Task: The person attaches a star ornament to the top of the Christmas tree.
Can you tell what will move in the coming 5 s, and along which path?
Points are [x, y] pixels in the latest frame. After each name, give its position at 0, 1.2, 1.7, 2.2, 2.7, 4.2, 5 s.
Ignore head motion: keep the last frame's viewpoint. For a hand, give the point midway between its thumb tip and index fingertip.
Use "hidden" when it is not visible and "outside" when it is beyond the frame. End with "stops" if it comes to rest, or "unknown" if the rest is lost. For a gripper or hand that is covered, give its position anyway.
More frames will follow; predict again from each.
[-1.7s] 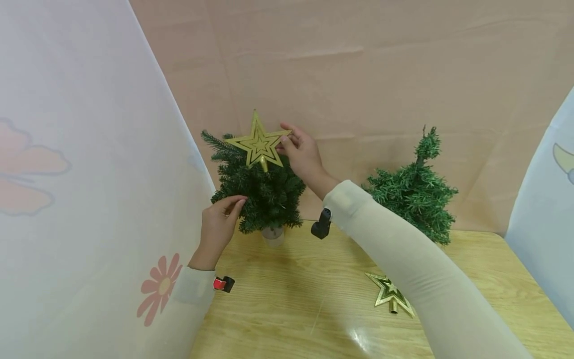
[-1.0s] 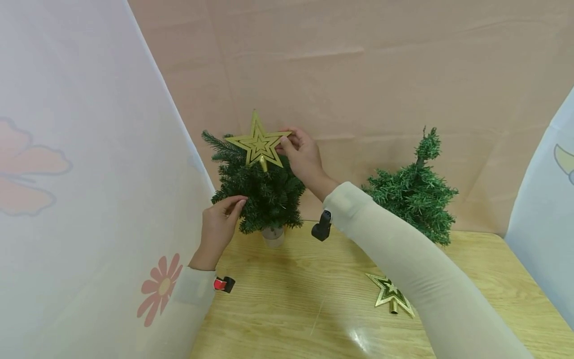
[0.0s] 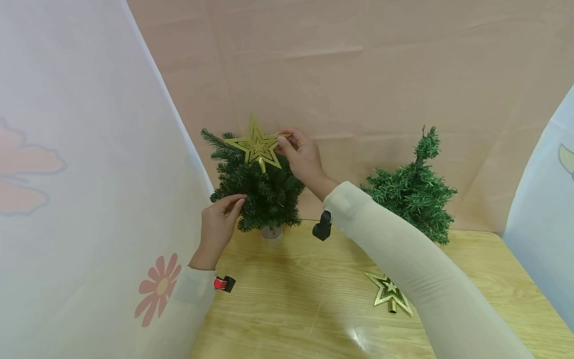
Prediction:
left hand: [247, 199] [248, 198] [248, 195] [246, 195] [256, 199] [343, 228] [352, 214]
right hand: [280, 136] [281, 131] [289, 125] [309, 130] [339, 175] [403, 282] [418, 287]

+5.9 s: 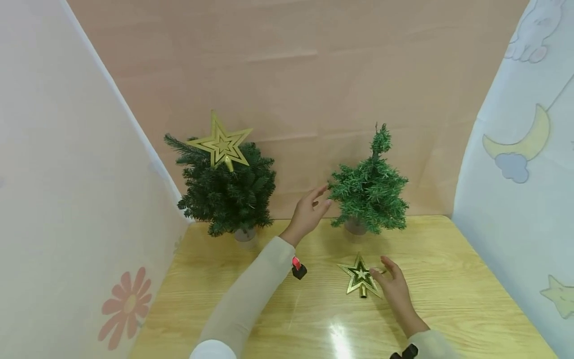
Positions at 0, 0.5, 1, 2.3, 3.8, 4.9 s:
left hand: [335, 193] [343, 190] [347, 193] stops
right hand: [384, 265] [383, 267] [380, 271] [375, 276] [375, 282] [377, 276]

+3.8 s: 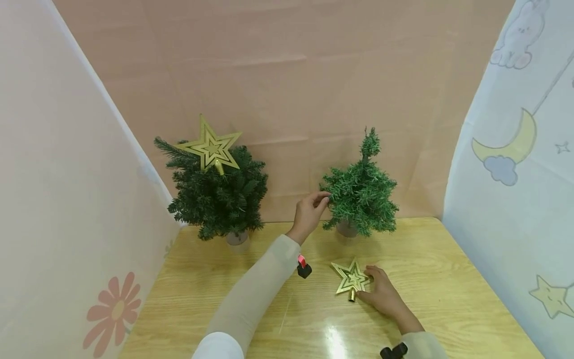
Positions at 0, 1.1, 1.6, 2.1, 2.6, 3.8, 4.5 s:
gold star tree topper: [352, 277] [354, 274] [355, 272] [353, 269] [354, 271] [357, 269] [359, 260]
right hand: [366, 284] [368, 279] [369, 276] [368, 277] [367, 279] [370, 275] [376, 263]

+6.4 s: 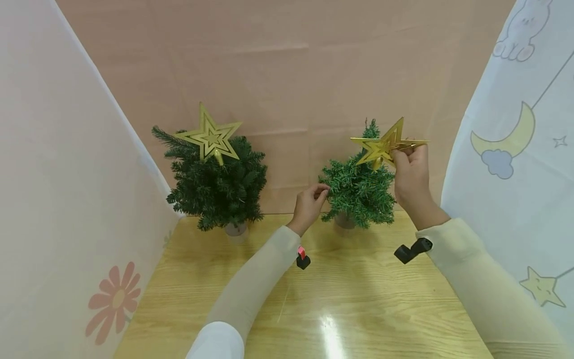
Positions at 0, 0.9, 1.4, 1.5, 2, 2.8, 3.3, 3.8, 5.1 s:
gold star tree topper: [385, 147] [388, 116] [389, 109] [390, 106] [390, 95] [387, 93] [387, 93] [383, 98] [379, 103]
right hand: [405, 142] [408, 110] [408, 101] [409, 98] [409, 90] [406, 90] [407, 90] [402, 95] [397, 98]

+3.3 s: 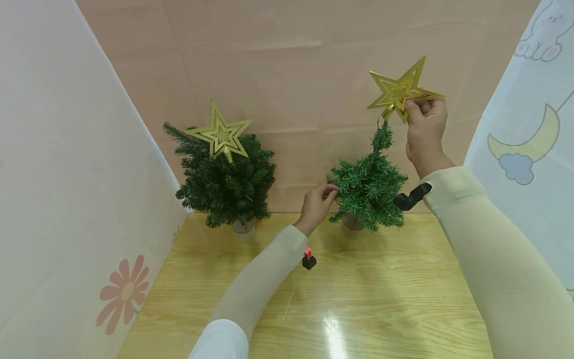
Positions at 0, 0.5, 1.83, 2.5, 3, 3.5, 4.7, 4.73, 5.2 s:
gold star tree topper: [402, 93] [397, 98] [393, 103] stops
right hand: [423, 90] [418, 95] [412, 98] [407, 98] stops

